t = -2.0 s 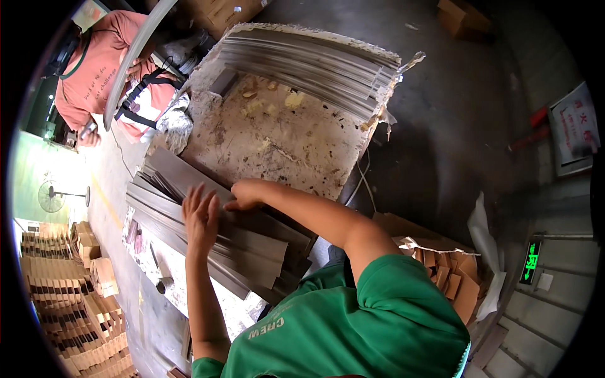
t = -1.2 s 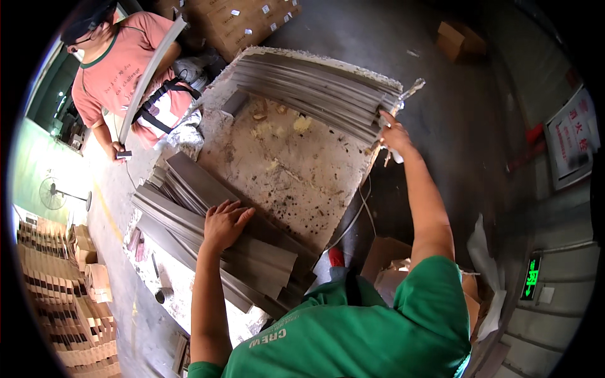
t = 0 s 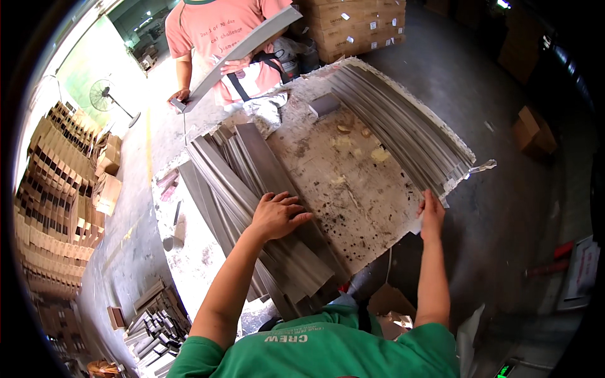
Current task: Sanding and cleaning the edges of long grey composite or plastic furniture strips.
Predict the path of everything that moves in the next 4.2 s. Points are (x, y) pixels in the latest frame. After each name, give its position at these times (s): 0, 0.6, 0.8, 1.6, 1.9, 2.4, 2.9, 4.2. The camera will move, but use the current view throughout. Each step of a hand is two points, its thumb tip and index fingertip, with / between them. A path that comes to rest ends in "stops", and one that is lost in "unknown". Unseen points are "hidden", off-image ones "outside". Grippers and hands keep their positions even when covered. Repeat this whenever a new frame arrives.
small white sanding block: (416, 227) hidden hidden hidden hidden hidden (302, 158) hidden
small stack of grey strips: hidden hidden hidden (390, 113) (374, 119) (329, 126) (285, 125) (263, 149)
left hand: (310, 217)/(301, 209) (305, 215)/(298, 205) (312, 220)/(305, 208) (313, 220)/(303, 208) (336, 168)/(349, 172) (273, 153)/(320, 153) (272, 164)/(259, 158) (247, 273)/(249, 267)
right hand: (427, 192)/(422, 194) (430, 167)/(437, 163) (443, 170)/(458, 144) (427, 165)/(439, 133) (382, 156)/(399, 127) (306, 154)/(328, 142) (271, 144)/(274, 152) (347, 188)/(345, 192)

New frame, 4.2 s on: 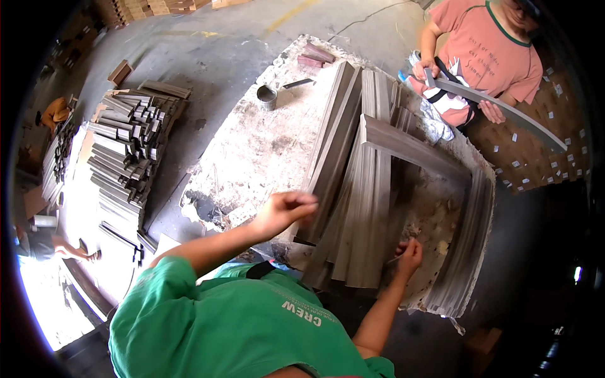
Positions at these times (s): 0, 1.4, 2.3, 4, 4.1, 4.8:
small white sanding block: hidden (212, 205) (294, 192) (204, 169) (178, 169) (161, 167)
left hand: (313, 209)/(316, 205) (208, 226)/(215, 223) (213, 205)/(216, 204) (183, 276)/(181, 277) (176, 272)/(175, 274) (165, 272)/(167, 276)
right hand: (414, 240)/(408, 238) (205, 208)/(211, 197) (292, 186)/(299, 181) (200, 181)/(203, 164) (175, 180)/(179, 165) (154, 165)/(155, 169)

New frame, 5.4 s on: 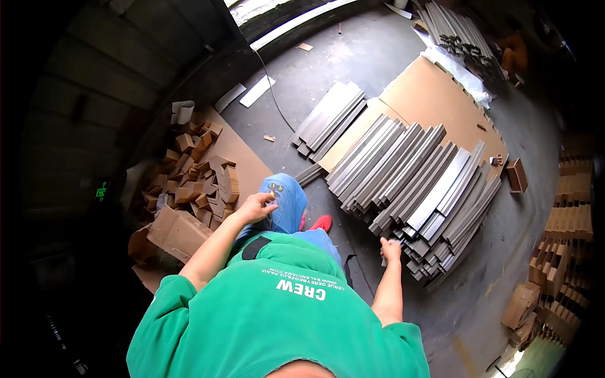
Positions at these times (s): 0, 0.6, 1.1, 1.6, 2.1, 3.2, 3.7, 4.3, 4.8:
small white sanding block: (385, 259) hidden hidden (313, 133) (294, 135) hidden hidden hidden hidden
left hand: (278, 208)/(276, 202) (226, 159)/(223, 160) (262, 51)/(261, 52) (262, 43)/(259, 44) (326, 51)/(326, 51) (313, 124)/(309, 123) (310, 129)/(313, 127) (309, 120)/(319, 127) (311, 121)/(318, 118)
right hand: (381, 238)/(382, 248) (342, 236)/(346, 244) (317, 148)/(317, 149) (322, 119)/(320, 122) (289, 120)/(288, 124) (321, 142)/(336, 151) (315, 144)/(331, 147) (307, 144)/(310, 152) (318, 146)/(325, 153)

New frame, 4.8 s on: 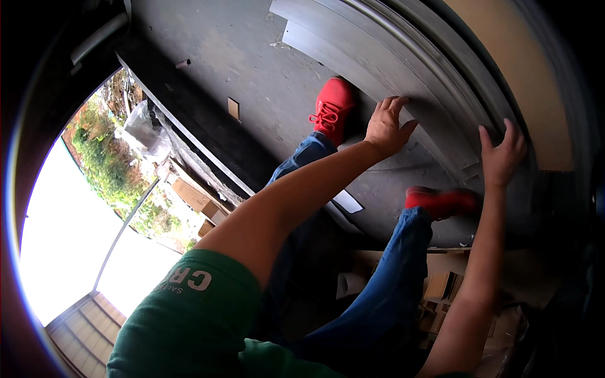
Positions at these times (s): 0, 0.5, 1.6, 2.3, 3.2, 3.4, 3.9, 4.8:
large bundle of grey strips: (416, 76) (416, 80) (379, 123) (264, 271) hidden hidden hidden hidden
left hand: (413, 124)/(403, 96) (394, 97)/(394, 109) (338, 122)/(357, 112) (238, 260)/(266, 236) unknown
right hand: (484, 125)/(507, 117) (472, 107)/(503, 91) (414, 190)/(410, 157) (291, 348)/(289, 313) unknown

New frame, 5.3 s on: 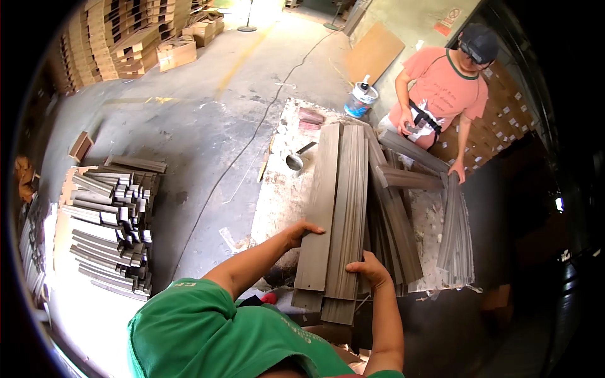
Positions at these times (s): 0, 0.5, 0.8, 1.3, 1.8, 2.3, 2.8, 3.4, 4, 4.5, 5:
small white sanding block: hidden hidden hidden hidden hidden hidden hidden hidden hidden (266, 280) (129, 266)
large bundle of grey strips: (337, 217) (333, 207) (327, 204) (328, 197) (323, 193) (323, 193) (323, 193) (329, 202) stops
small metal cup: (294, 163) (294, 163) (294, 163) (294, 163) (286, 162) (280, 156) stops
left hand: (321, 231)/(329, 225) (326, 193)/(315, 208) (323, 201)/(296, 202) (314, 203)/(298, 198) (289, 179)/(280, 153) (283, 171)/(277, 153) (284, 173)/(271, 160) (309, 207)/(301, 197) (294, 215)/(283, 198) (254, 269)/(262, 268) (131, 271)/(141, 271)
right hand: (349, 267)/(343, 254) (334, 255)/(343, 247) (332, 259)/(355, 248) (293, 235)/(310, 216) (292, 233)/(315, 214) unknown

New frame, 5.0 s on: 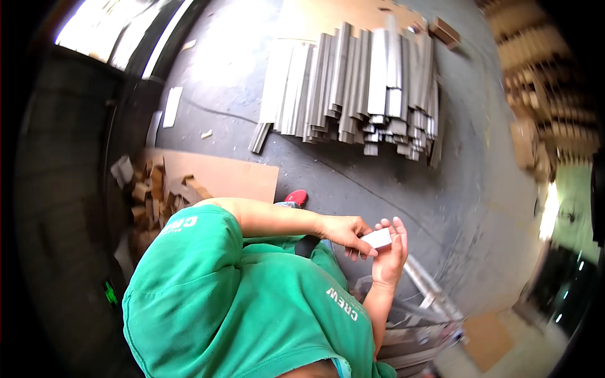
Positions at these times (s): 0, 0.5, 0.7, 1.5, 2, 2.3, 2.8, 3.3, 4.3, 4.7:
small white sanding block: (376, 239) (362, 168) (359, 188) (358, 176) (349, 188) (334, 203) hidden hidden hidden hidden
narrow bundle of grey strips: (259, 138) (259, 138) (259, 138) (261, 137) (237, 111) (216, 115) (362, 107) (436, 290) (367, 377) (370, 372)
left hand: (374, 255)/(368, 254) (317, 160)/(309, 161) (277, 158)/(269, 161) (264, 148)/(251, 141) (221, 140)/(210, 134) (204, 170)/(190, 167) (254, 182)/(247, 151) (377, 265)/(391, 248) outside/(352, 371) outside/(346, 369)
right hand: (398, 235)/(396, 218) (358, 152)/(355, 149) (350, 177)/(348, 177) (354, 176)/(355, 177) (343, 181)/(343, 183) (324, 189)/(324, 193) (355, 136)/(345, 126) (406, 283)/(414, 277) outside outside

